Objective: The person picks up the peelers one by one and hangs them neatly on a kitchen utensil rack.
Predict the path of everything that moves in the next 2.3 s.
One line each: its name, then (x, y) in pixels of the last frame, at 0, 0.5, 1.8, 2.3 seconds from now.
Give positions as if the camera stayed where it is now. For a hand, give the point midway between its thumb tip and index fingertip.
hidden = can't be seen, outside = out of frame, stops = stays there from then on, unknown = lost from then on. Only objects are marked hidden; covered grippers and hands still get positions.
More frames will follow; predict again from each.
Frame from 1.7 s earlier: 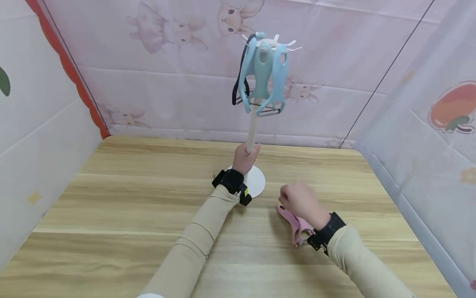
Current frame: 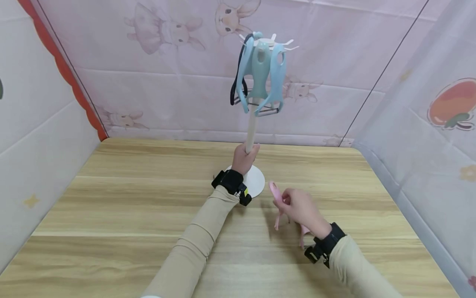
pink peeler: (279, 204) (286, 170) (296, 78) hidden
right hand: (274, 201) (282, 169) (291, 79) unknown

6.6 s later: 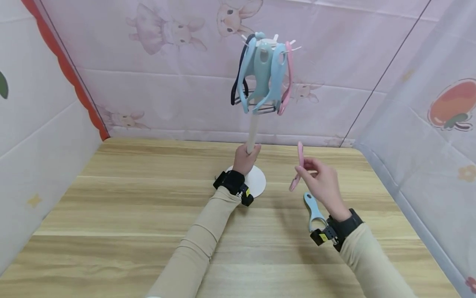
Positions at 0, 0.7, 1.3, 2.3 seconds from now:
pink peeler: (300, 167) (305, 117) (304, 82) hidden
right hand: (296, 163) (298, 117) (300, 80) unknown

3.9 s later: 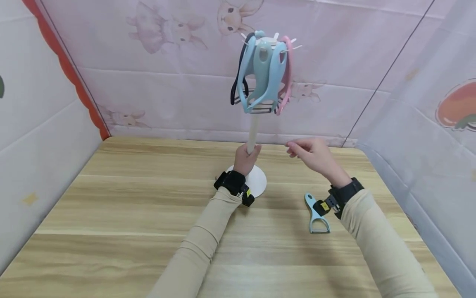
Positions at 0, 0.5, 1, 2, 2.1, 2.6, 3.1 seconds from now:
light blue peeler: (315, 214) (315, 214) (317, 214) (300, 178) (299, 170) (298, 137) hidden
right hand: (283, 146) (289, 178) (306, 204) (295, 174) (294, 167) (295, 133) unknown

